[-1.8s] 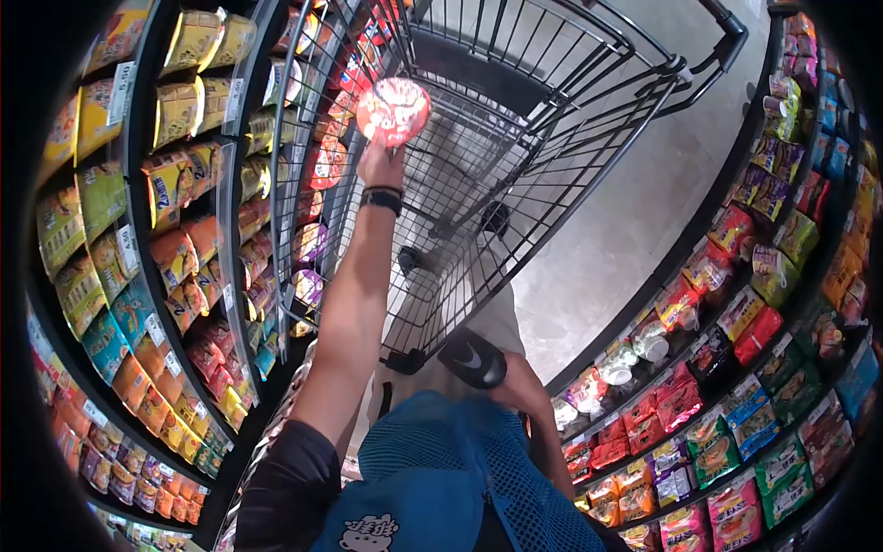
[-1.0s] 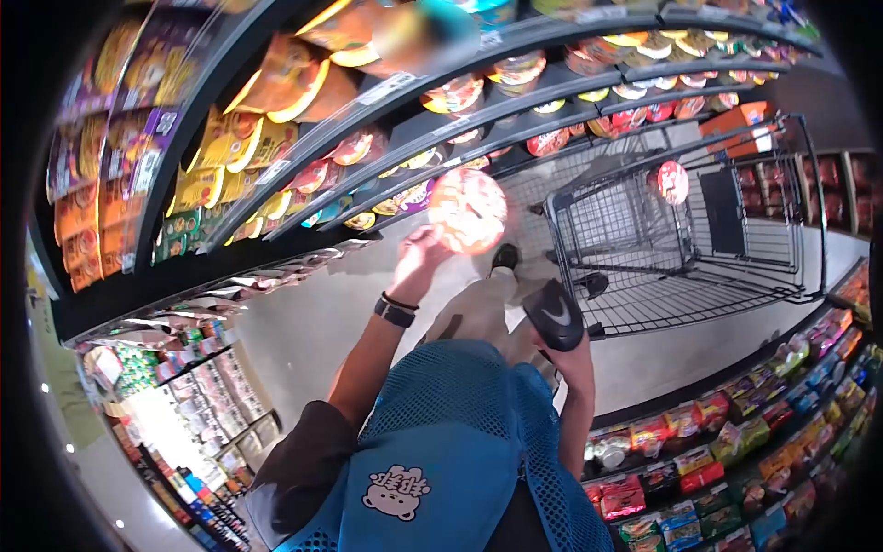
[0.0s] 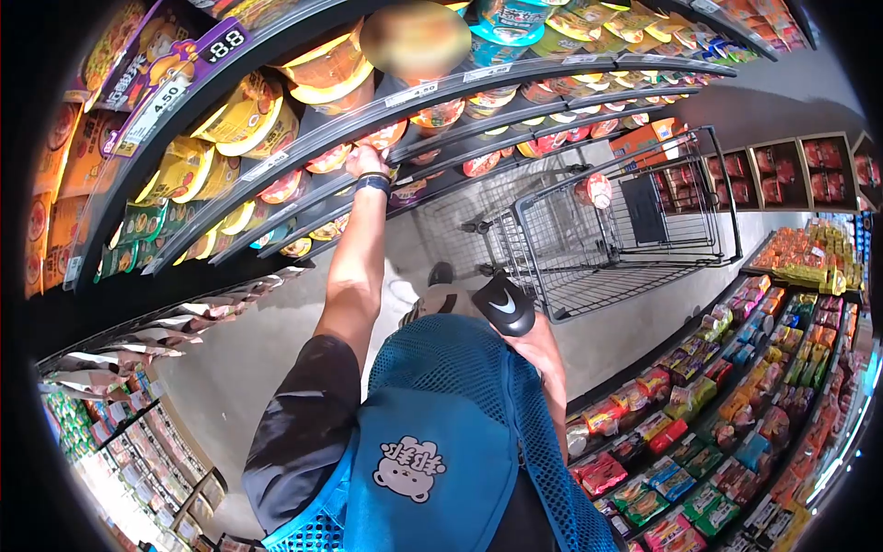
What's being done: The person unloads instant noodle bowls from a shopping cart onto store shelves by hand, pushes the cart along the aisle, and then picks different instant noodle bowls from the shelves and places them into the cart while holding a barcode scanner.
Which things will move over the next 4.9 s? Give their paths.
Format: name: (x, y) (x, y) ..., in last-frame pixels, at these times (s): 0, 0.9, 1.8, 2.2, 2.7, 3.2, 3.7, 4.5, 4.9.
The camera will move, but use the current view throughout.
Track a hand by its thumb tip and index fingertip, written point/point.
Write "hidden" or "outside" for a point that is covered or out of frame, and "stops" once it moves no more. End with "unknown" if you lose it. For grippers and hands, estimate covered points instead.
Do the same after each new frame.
black barcode scanner: (505, 305) (502, 305) (480, 305) (484, 307) (582, 324) (609, 356) (641, 337) (526, 318) (538, 324)
red and white noodle bowl: (595, 190) (595, 190) (595, 190) (595, 190) (595, 190) (594, 190) (620, 222) (386, 188) (376, 137)
left hand: (366, 143)/(360, 141) (320, 168)/(321, 168) (276, 197)/(276, 197) (302, 191)/(310, 195) (592, 232)/(591, 234) (586, 192)/(583, 195) (609, 224)/(607, 224) (371, 220)/(373, 214) (359, 155)/(356, 152)
right hand: (496, 333)/(498, 316) (507, 324)/(509, 318) (491, 326)/(487, 314) (495, 327)/(492, 312) (581, 345)/(581, 321) (611, 364)/(606, 359) (637, 344)/(634, 339) (518, 344)/(519, 329) (523, 350)/(529, 331)

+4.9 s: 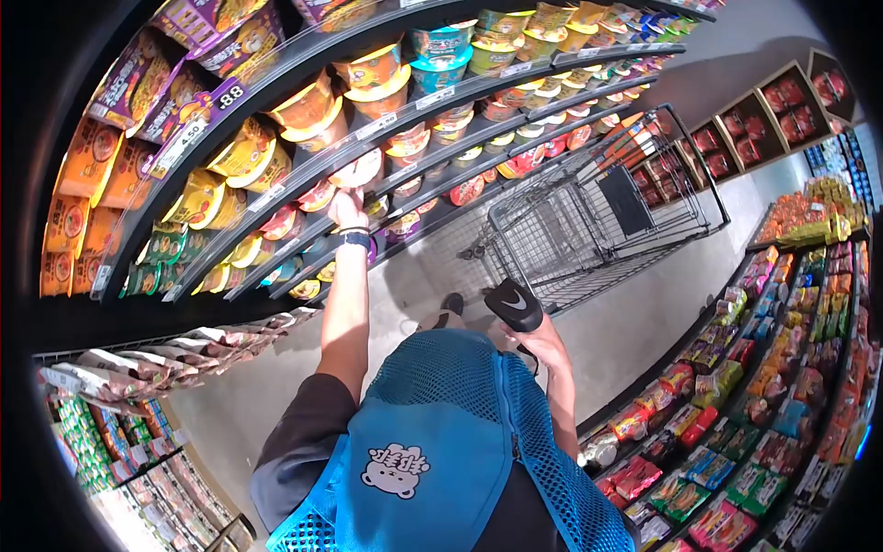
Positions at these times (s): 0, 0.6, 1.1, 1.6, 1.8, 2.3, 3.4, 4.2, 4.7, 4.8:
metal shopping cart: (596, 218) (596, 218) (596, 218) (596, 218) (596, 218) (596, 218) (590, 226) (566, 266) (541, 275) (538, 279)
black barcode scanner: (513, 304) (529, 304) (548, 332) (600, 308) (595, 307) (573, 304) (549, 387) (510, 397) (480, 404) (478, 404)
left hand: (345, 185)/(342, 184) (346, 169)/(350, 171) (504, 279)/(504, 279) (503, 338)/(498, 334) (501, 360)/(496, 357) (494, 364)/(489, 369) (512, 300)/(524, 289) (479, 369)/(499, 353) (424, 343)/(417, 316) (419, 347)/(412, 321)
right hand: (502, 330)/(506, 313) (518, 324)/(522, 316) (553, 352)/(557, 343) (604, 325)/(611, 318) (601, 321)/(604, 312) (582, 315)/(587, 305) (545, 402)/(550, 398) (504, 413)/(512, 402) (472, 411)/(489, 401) (468, 413)/(492, 402)

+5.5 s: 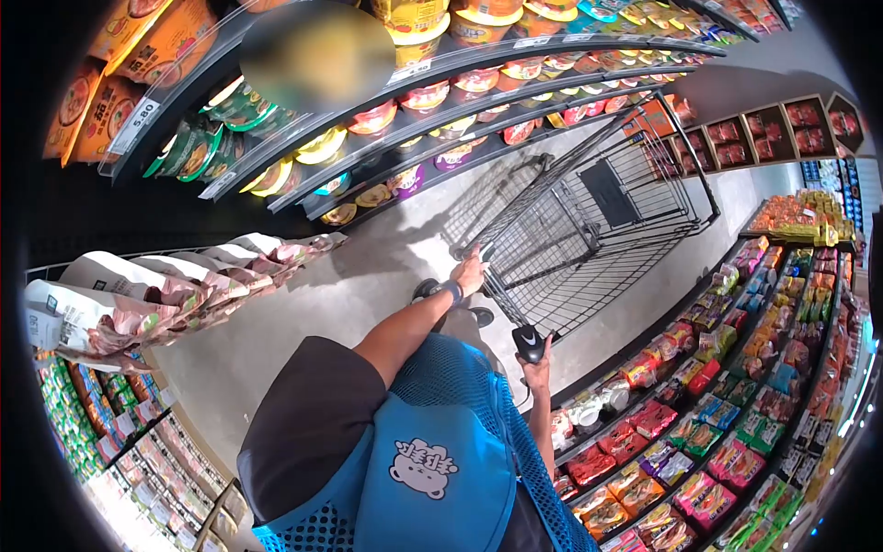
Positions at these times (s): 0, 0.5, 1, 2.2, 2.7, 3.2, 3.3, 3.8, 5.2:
metal shopping cart: (586, 228) (594, 222) (602, 213) (613, 195) (617, 204) stops
black barcode scanner: (527, 342) (529, 332) (558, 314) (610, 280) (613, 287) (611, 292) (613, 293) (614, 295) (607, 282)
left hand: (480, 271)/(480, 244) (494, 245)/(488, 227) (511, 230)/(499, 202) (546, 262)/(523, 238) (553, 272)/(543, 238) (555, 274)/(545, 239) (556, 275)/(546, 239) (555, 274)/(543, 240) (519, 261)/(541, 242)
right hand: (516, 356)/(554, 335) (518, 345)/(554, 322) (557, 334)/(556, 318) (613, 294)/(613, 285) (615, 301)/(615, 292) (613, 306)/(611, 296) (614, 307)/(612, 297) (615, 308)/(613, 297) (597, 299)/(599, 296)

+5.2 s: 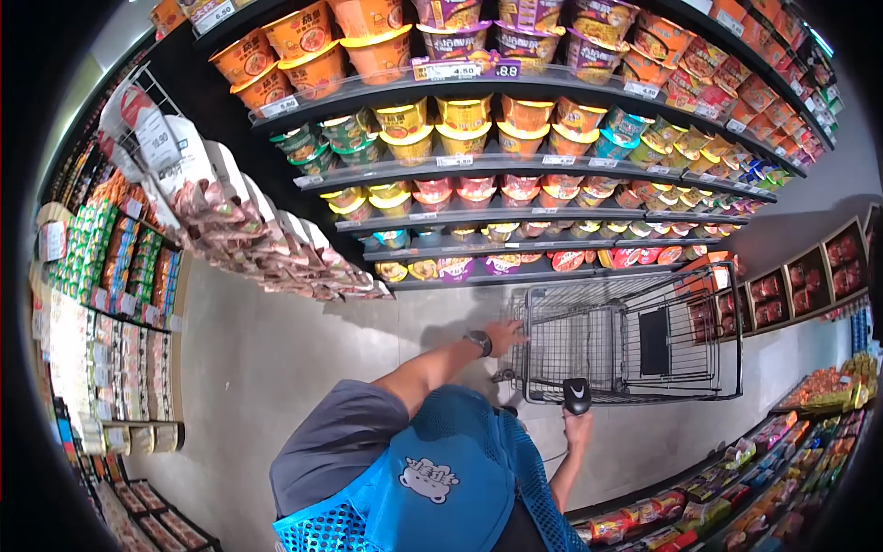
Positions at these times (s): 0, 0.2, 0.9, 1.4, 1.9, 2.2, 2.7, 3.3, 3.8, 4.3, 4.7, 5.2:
metal shopping cart: (621, 338) (621, 332) (614, 340) (606, 350) (600, 343) (593, 347) stops
black barcode scanner: (577, 395) (537, 375) (515, 367) (502, 385) (487, 387) (491, 386) (496, 384) (455, 440) (483, 447) (435, 474) (401, 479) (458, 452)
orange noodle bowl with yellow lid: (244, 58) (244, 58) (244, 58) (244, 58) (239, 54) (238, 51) (225, 89) (453, 337) (520, 364) (594, 322) stops
left hand: (501, 347)/(527, 338) (478, 342)/(496, 335) (387, 322)/(391, 321) (336, 206)/(330, 184) (256, 51)/(200, 66) (256, 44)/(197, 58) (251, 88)/(186, 111) (450, 363)/(443, 310) (512, 391)/(524, 346) (592, 339)/(595, 309) (590, 331)/(594, 310) (555, 354)/(564, 341)
right hand: (561, 407)/(566, 407) (525, 387)/(528, 388) (503, 377)/(518, 376) (487, 393)/(499, 389) (471, 396)/(491, 390) (477, 396)/(485, 391) (481, 391)/(486, 388) (441, 454)/(462, 439) (470, 466)/(489, 456) (424, 470)/(426, 472) (392, 469)/(387, 471) (444, 461)/(446, 459)

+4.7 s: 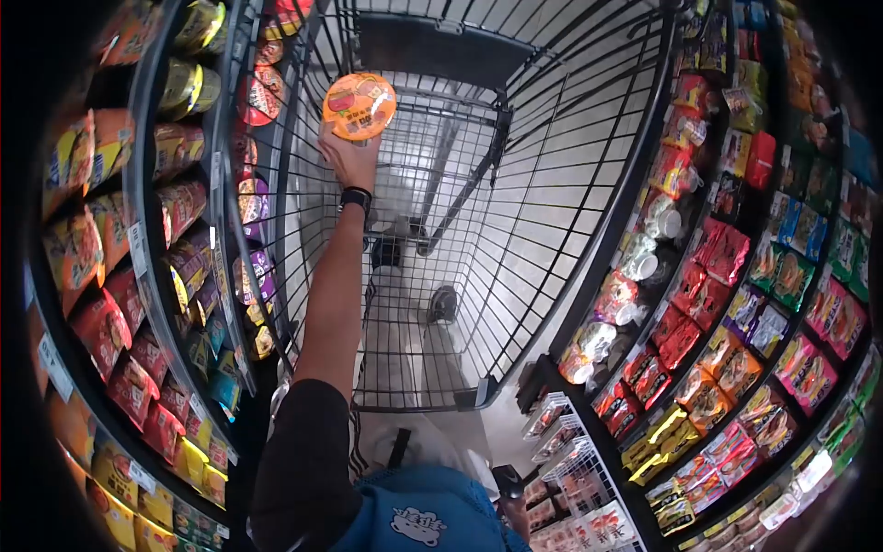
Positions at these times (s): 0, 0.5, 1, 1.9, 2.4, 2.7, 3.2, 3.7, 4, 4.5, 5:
black barcode scanner: (508, 482) (500, 451) (413, 504) (355, 524) outside outside (507, 546) (474, 475) (477, 471) (476, 483) (419, 518)
orange noodle bowl with yellow lid: hidden hidden hidden hidden outside outside (387, 470) (354, 101) (356, 88) stops
left hand: (378, 131)/(335, 120) (396, 364)/(373, 344) outside unknown
right hand: (494, 494)/(495, 491) (504, 471)/(503, 455) (438, 511)/(429, 500) (377, 532)/(364, 521) outside outside outside/(510, 543) (465, 496)/(474, 477) (467, 489)/(477, 472) (486, 497)/(484, 482) (444, 519)/(432, 514)

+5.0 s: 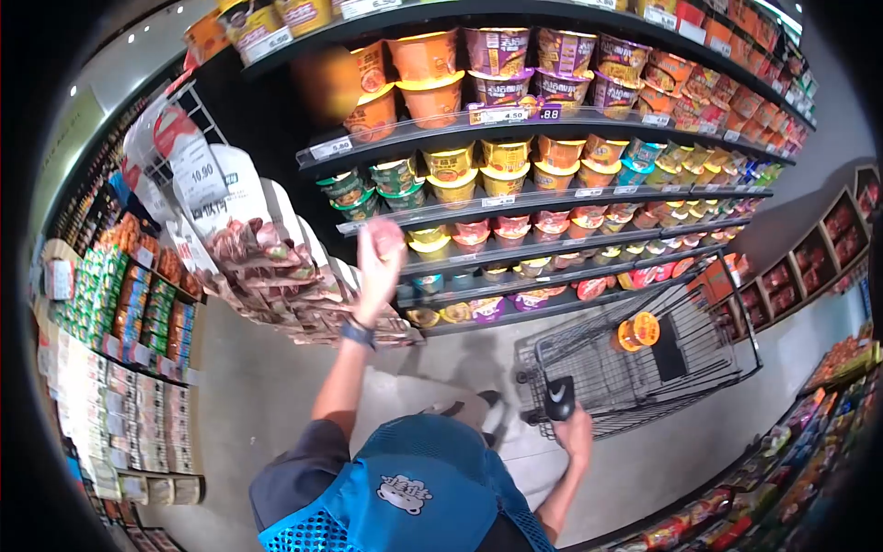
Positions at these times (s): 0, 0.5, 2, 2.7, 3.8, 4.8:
black barcode scanner: (559, 397) (507, 437) (577, 487) (503, 517) (538, 405) (563, 430)
orange noodle bowl with yellow lid: (359, 70) (356, 68) (632, 373) (641, 366) stops
orange noodle bowl with yellow lid: (373, 115) (373, 115) hidden hidden (361, 108) (496, 270)
left hand: (401, 242)/(392, 228) (378, 62)/(324, 62) (625, 393)/(633, 361) (631, 378)/(636, 360) (409, 83)/(359, 69) (475, 273)/(488, 241)
right hand: (553, 418)/(563, 405) (497, 453)/(509, 439) (561, 488)/(566, 486) (492, 508)/(492, 509) (522, 421)/(529, 420) (535, 447)/(558, 415)

